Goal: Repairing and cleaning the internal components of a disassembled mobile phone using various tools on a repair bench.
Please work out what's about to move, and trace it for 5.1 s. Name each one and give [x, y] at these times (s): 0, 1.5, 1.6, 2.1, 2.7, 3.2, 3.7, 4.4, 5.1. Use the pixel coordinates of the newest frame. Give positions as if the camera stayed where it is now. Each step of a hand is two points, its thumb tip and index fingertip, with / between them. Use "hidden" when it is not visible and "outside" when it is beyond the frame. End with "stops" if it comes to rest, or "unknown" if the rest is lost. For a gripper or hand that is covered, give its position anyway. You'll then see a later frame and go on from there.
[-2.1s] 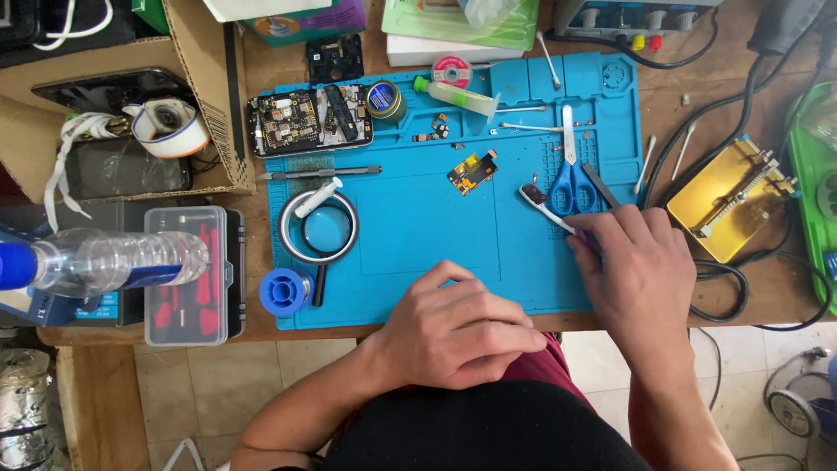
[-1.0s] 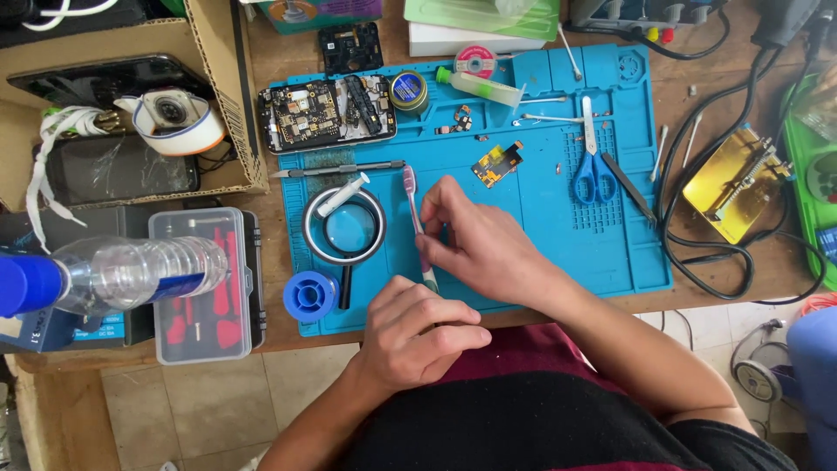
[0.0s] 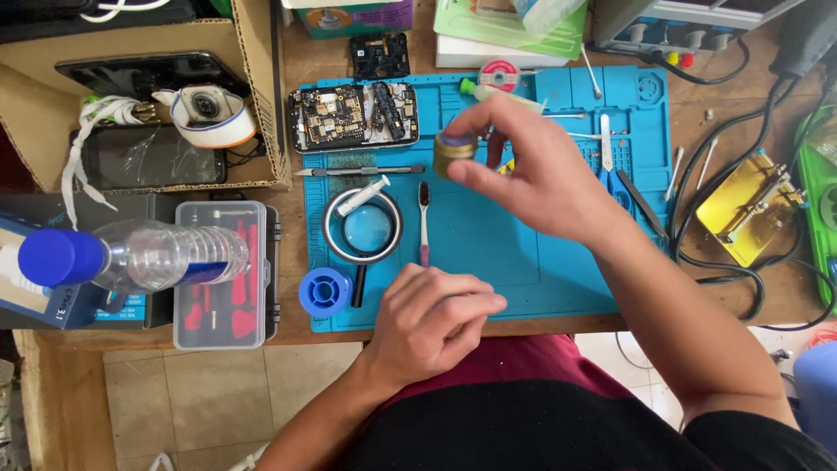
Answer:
small gold tin with blue label: [454, 153] [541, 269] [555, 273] [550, 288] [561, 304] [533, 289] [497, 185] [441, 169] [441, 169]
blue-handled scissors: [607, 164] [607, 164] [607, 164] [607, 164] [607, 164] [607, 164] [607, 164] [607, 164] [612, 203]
left hand: [487, 304]/[496, 297] [548, 301]/[537, 240] [559, 302]/[549, 243] [591, 325]/[554, 263] [589, 330]/[553, 295] [559, 334]/[530, 274] [468, 293]/[459, 277] [459, 282]/[450, 281] [434, 317]/[435, 318]
right hand: [451, 169]/[455, 141] [536, 296]/[575, 257] [547, 298]/[586, 250] [583, 278]/[562, 256] [580, 349]/[563, 293] [549, 297]/[538, 261] [492, 200]/[502, 168] [559, 183]/[595, 166] [612, 251]/[643, 241]

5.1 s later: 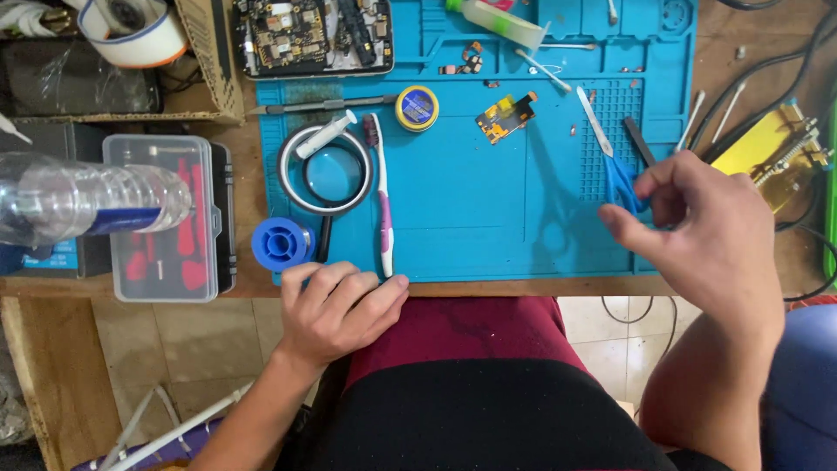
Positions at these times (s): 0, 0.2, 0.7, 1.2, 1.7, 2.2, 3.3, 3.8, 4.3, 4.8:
blue-handled scissors: [611, 160] [530, 195] [411, 266] [377, 225] stops
black curved tweezers: [641, 147] [641, 147] [641, 147] [641, 147] [645, 154] [608, 211] [380, 262] stops
green-capped flux syringe: [497, 21] [497, 21] [497, 21] [497, 21] [497, 21] [497, 21] [497, 21] [520, 53] [497, 243] [532, 267]
left hand: [401, 280]/[402, 282] [391, 267]/[401, 274] [387, 288]/[394, 286] [387, 271]/[384, 279] [398, 274]/[398, 285] [407, 281]/[413, 292] [412, 292]/[408, 292] [411, 293]/[405, 299] [516, 280]/[437, 204] [553, 302]/[512, 219]
right hand: [604, 214]/[639, 205] [537, 255]/[571, 232] [433, 310]/[459, 273] [424, 230]/[406, 199] [655, 180]/[682, 165] [580, 217]/[603, 214] [547, 91]/[581, 51] [540, 69]/[567, 49] [527, 258]/[551, 260] [530, 269]/[517, 269]

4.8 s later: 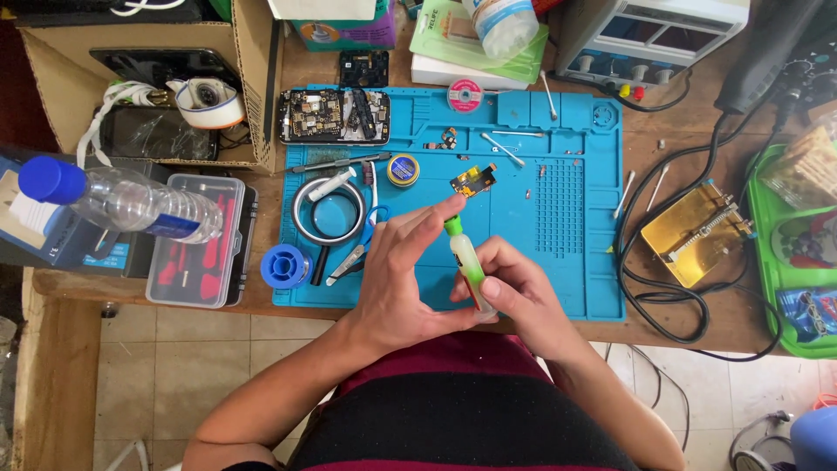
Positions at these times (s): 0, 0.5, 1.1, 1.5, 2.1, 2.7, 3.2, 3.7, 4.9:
green-capped flux syringe: [469, 266] [462, 266] [452, 259] [467, 268] [452, 268] [457, 281] [421, 258] [327, 215] [335, 197]
left hand: [495, 306]/[447, 219] [491, 311]/[437, 233] [480, 303]/[445, 228] [401, 278]/[402, 243] [407, 261]/[395, 275] [419, 287]/[410, 272] [364, 305]/[358, 261] [379, 356]/[371, 341] [373, 347]/[362, 338]
right hand: [479, 280]/[473, 285] [476, 277]/[470, 294] [468, 274]/[452, 286] [466, 283]/[480, 256] [455, 281]/[464, 258] [454, 289]/[473, 281] [456, 275]/[456, 245] [347, 245]/[350, 222] [408, 188]/[418, 160]

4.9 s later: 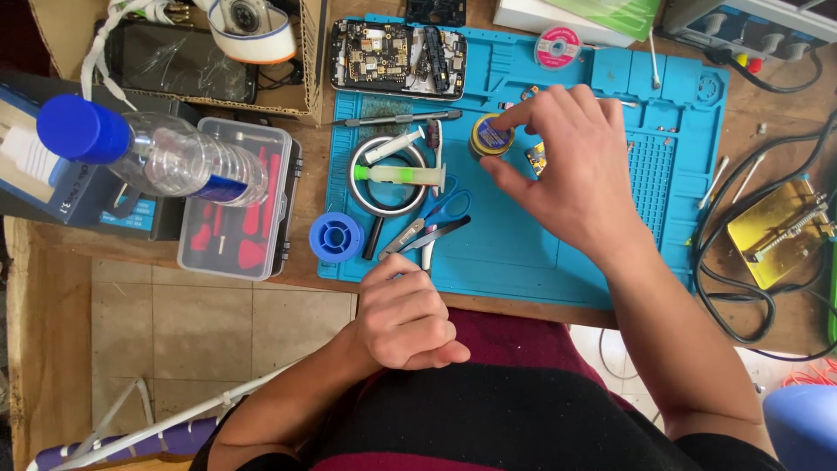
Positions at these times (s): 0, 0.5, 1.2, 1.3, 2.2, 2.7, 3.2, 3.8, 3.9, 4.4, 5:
small gold tin with blue label: [492, 136] [489, 262] [527, 299] [525, 289] [391, 191] stops
yellow and black flex circuit: [536, 158] [536, 158] [536, 158] [536, 158] [536, 158] [550, 153] [553, 120] [526, 95] stops
white cotton swab: [594, 118] [594, 118] [594, 118] [594, 118] [594, 118] [594, 118] [594, 118] [594, 118] [594, 118] [608, 207] [572, 275]
left hand: [468, 357]/[437, 335] [487, 285]/[469, 230] [526, 324]/[530, 282] [523, 315]/[534, 296] [469, 361]/[448, 336] [502, 355]/[471, 335] [502, 352]/[473, 336] [512, 345]/[491, 333] [519, 347]/[506, 331] [542, 322]/[537, 300] [584, 278]/[566, 273]
right hand: [486, 162]/[506, 131] [504, 271]/[497, 240] [552, 349]/[540, 267] [544, 338]/[536, 264] [387, 220]/[417, 193] [587, 154]/[585, 136] [586, 133]/[589, 116] [636, 148]/[659, 134] [616, 158]/[639, 143] [635, 224]/[640, 223] [593, 276]/[595, 272]

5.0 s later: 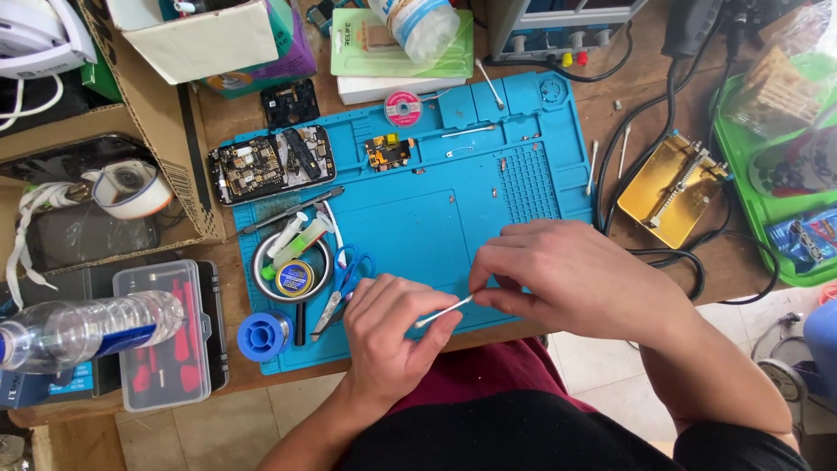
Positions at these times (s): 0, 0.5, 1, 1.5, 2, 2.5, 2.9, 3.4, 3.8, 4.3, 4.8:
white cotton swab: [443, 311] [432, 332] [442, 338] [440, 327] [438, 296] [448, 259] [466, 282] [451, 286] [453, 278] [474, 264] [479, 266]
white cotton swab: [468, 131] [468, 131] [468, 131] [458, 145] [457, 152] [473, 295] [479, 293] [452, 286] [454, 277] hidden hidden
white cotton swab: [489, 84] [489, 84] [489, 84] [489, 84] [489, 84] [489, 84] [489, 84] [489, 84] [487, 98] [492, 268] hidden
left hand: [457, 310]/[452, 306] [443, 331]/[432, 324] [457, 338]/[442, 332] [451, 329]/[443, 322] [445, 294]/[439, 290] [452, 267]/[456, 266] [468, 283]/[472, 280] [451, 286]/[456, 283] [454, 276]/[460, 274] [478, 263]/[472, 261] [484, 263]/[484, 268]
right hand: [477, 301]/[482, 295] [478, 174]/[486, 132] [495, 137]/[503, 136] [492, 130]/[498, 139] [492, 145]/[495, 145] [471, 254]/[502, 265] [479, 240]/[484, 250] [500, 104]/[524, 99] [518, 115]/[522, 115] [513, 290]/[522, 287] [555, 231]/[582, 197]

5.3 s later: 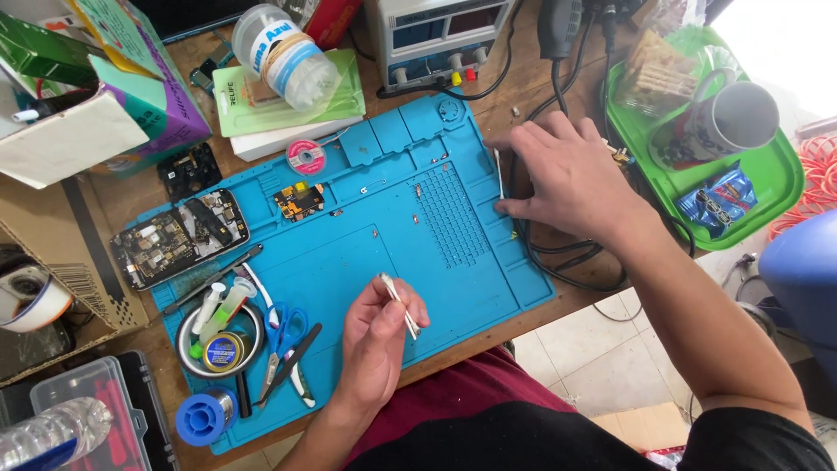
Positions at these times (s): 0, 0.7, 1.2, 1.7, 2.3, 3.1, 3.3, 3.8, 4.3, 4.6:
white cotton swab: [400, 305] [405, 308] [398, 303] [407, 294] [424, 302] [425, 311] [423, 311] [419, 321] [417, 317] [407, 312]
white cotton swab: [500, 174] [503, 188] [509, 192] [414, 291] hidden hidden hidden hidden hidden hidden
white cotton swab: [525, 145] [525, 145] [525, 145] [525, 145] [525, 145] [525, 145] [525, 145] [528, 144] [531, 144] [537, 129]
left hand: [400, 302]/[406, 305] [404, 305]/[410, 307] [398, 301]/[406, 302] [405, 293]/[411, 284] [426, 298]/[432, 303] [429, 306]/[429, 314] [427, 306]/[428, 313] [423, 318]/[428, 324] [420, 316]/[424, 319] [407, 310]/[409, 312]
right hand: [500, 211]/[494, 143] [500, 235]/[494, 158] [501, 231]/[497, 165] [420, 337]/[406, 255] [521, 204]/[534, 183] [530, 162]/[549, 163] [529, 165]/[562, 163] [535, 156]/[560, 162] [536, 158]/[552, 160] [543, 151]/[553, 153]

